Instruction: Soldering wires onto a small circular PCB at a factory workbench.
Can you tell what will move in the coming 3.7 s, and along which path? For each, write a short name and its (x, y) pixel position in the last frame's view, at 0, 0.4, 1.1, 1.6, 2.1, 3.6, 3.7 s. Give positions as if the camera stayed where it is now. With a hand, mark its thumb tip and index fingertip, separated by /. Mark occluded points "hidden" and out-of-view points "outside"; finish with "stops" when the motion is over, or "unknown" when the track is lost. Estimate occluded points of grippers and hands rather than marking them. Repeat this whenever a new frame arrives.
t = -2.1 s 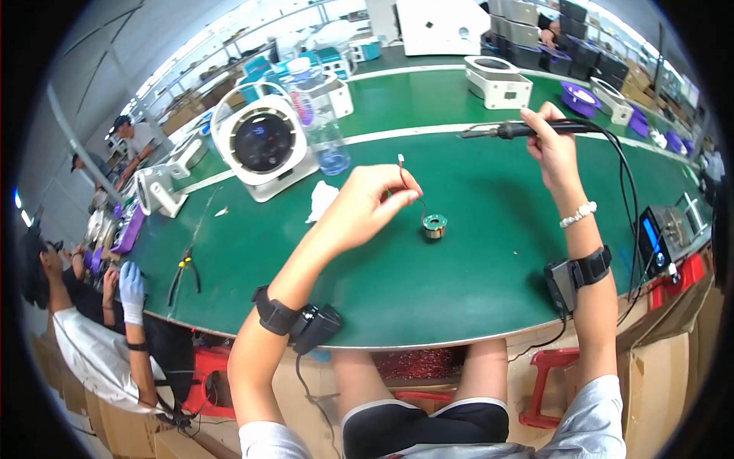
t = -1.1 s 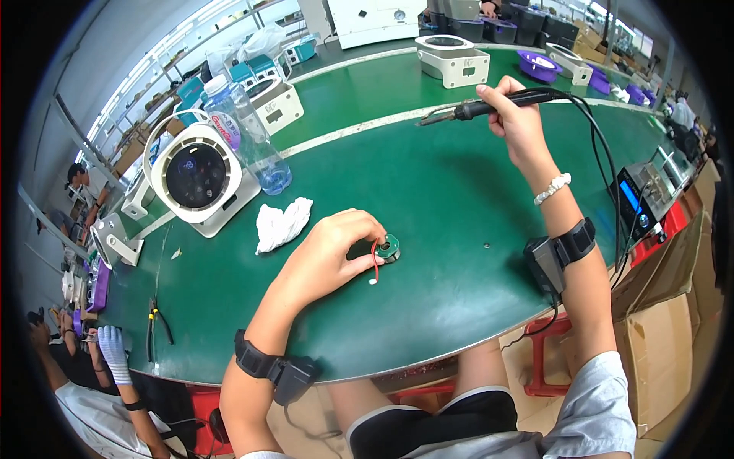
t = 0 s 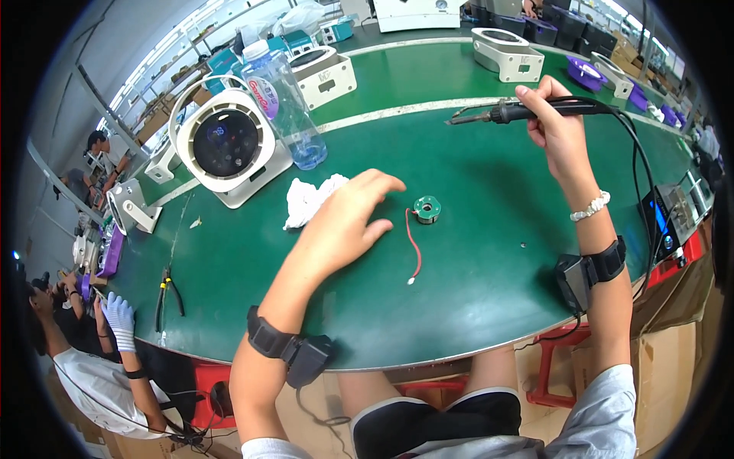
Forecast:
black soldering iron with solder feeder: (518, 111) (506, 150) (485, 182) (479, 183) stops
left hand: (391, 220)/(397, 197) (404, 224)/(389, 232) (403, 229)/(394, 236) stops
right hand: (517, 86)/(540, 108) (500, 113)/(531, 137) (476, 151)/(514, 167) (472, 153)/(510, 168) (470, 155)/(509, 169) (477, 155)/(515, 171) (477, 156)/(515, 172)

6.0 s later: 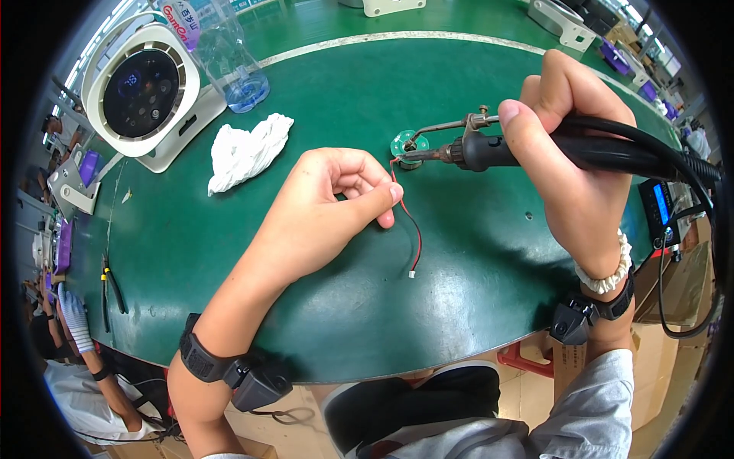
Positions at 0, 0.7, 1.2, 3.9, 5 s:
black soldering iron with solder feeder: hidden (540, 163) (523, 168) (512, 165) (576, 87)
red and black wire with white connector: (409, 215) (413, 211) (409, 214) hidden (428, 189)

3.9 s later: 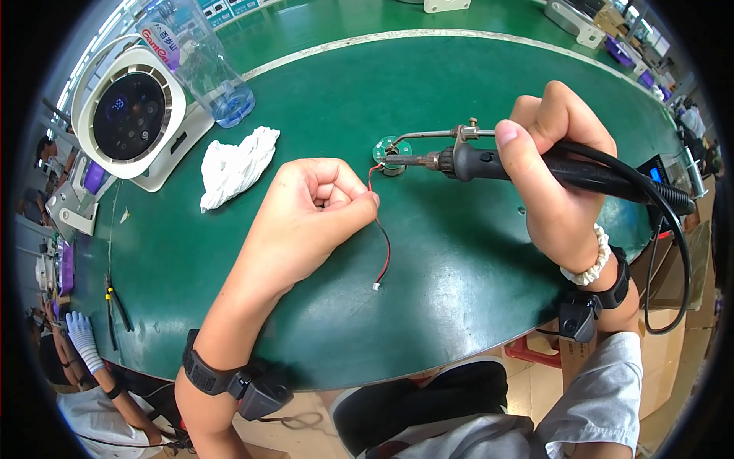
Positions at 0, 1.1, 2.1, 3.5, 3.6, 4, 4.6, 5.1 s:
black soldering iron with solder feeder: (495, 164) (561, 76) (554, 77) (553, 76) (553, 76) (551, 76) (550, 76) (545, 79)
red and black wire with white connector: hidden (411, 195) (383, 175) (399, 179) (398, 177) (394, 168) (390, 163) (366, 166)
right hand: (498, 125)/(550, 156) (569, 44)/(589, 86) (562, 43)/(584, 84) unknown

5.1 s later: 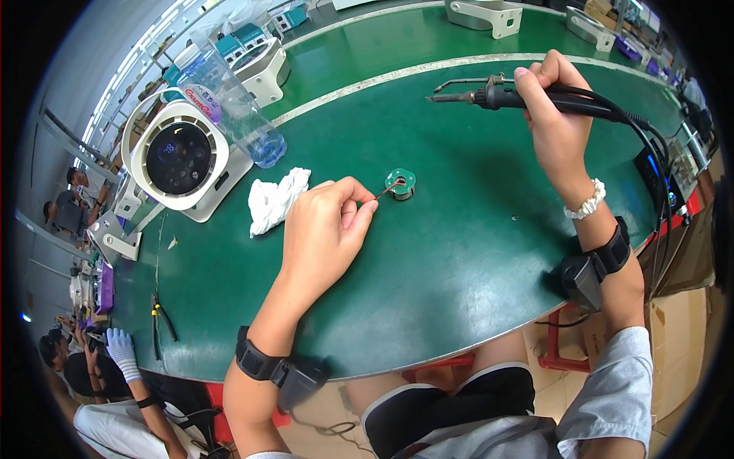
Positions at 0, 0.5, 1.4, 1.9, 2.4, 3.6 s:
red and black wire with white connector: (382, 194) (377, 190) (381, 190) (382, 191) (379, 187) (455, 346)
left hand: (368, 209)/(361, 207) (362, 201)/(356, 200) (366, 202)/(360, 203) (368, 200)/(364, 197) (363, 198)/(359, 197) (440, 349)/(436, 338)

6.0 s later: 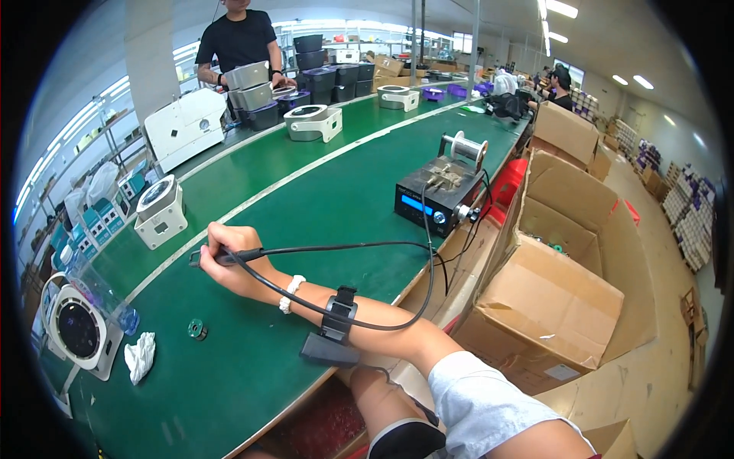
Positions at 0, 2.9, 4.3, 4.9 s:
black soldering iron with solder feeder: (220, 258) (226, 247) (240, 247) (233, 255)
round green PCB coil with wire: hidden (109, 386) (109, 386) (144, 378)
right hand: (205, 247)/(220, 252) (213, 235)/(227, 239) (230, 235)/(247, 240) (222, 245)/(240, 249)

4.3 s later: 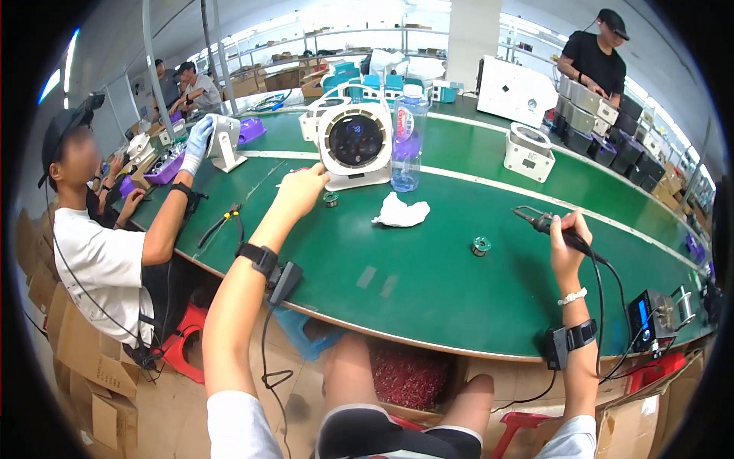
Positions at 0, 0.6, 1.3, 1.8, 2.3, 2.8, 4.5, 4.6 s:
black soldering iron with solder feeder: (555, 228) (550, 229) (554, 233) (545, 238) (543, 239) (546, 236) (569, 243) (559, 242)
round green PCB coil with wire: (330, 199) (388, 228) (471, 239) (473, 238) (474, 238) (475, 238) (487, 241) (482, 240)
left hand: (318, 184)/(328, 177) (376, 212)/(374, 209) (464, 231)/(466, 231) (466, 236)/(465, 235) (466, 237)/(464, 235) (468, 238)/(466, 237) (453, 238)/(452, 236) (458, 238)/(457, 235)
right hand: (556, 215)/(563, 230) (550, 216)/(558, 231) (558, 216)/(572, 233) (547, 221)/(559, 237) (543, 222)/(556, 239) (542, 223)/(553, 239) (554, 223)/(565, 240) (561, 223)/(572, 240)

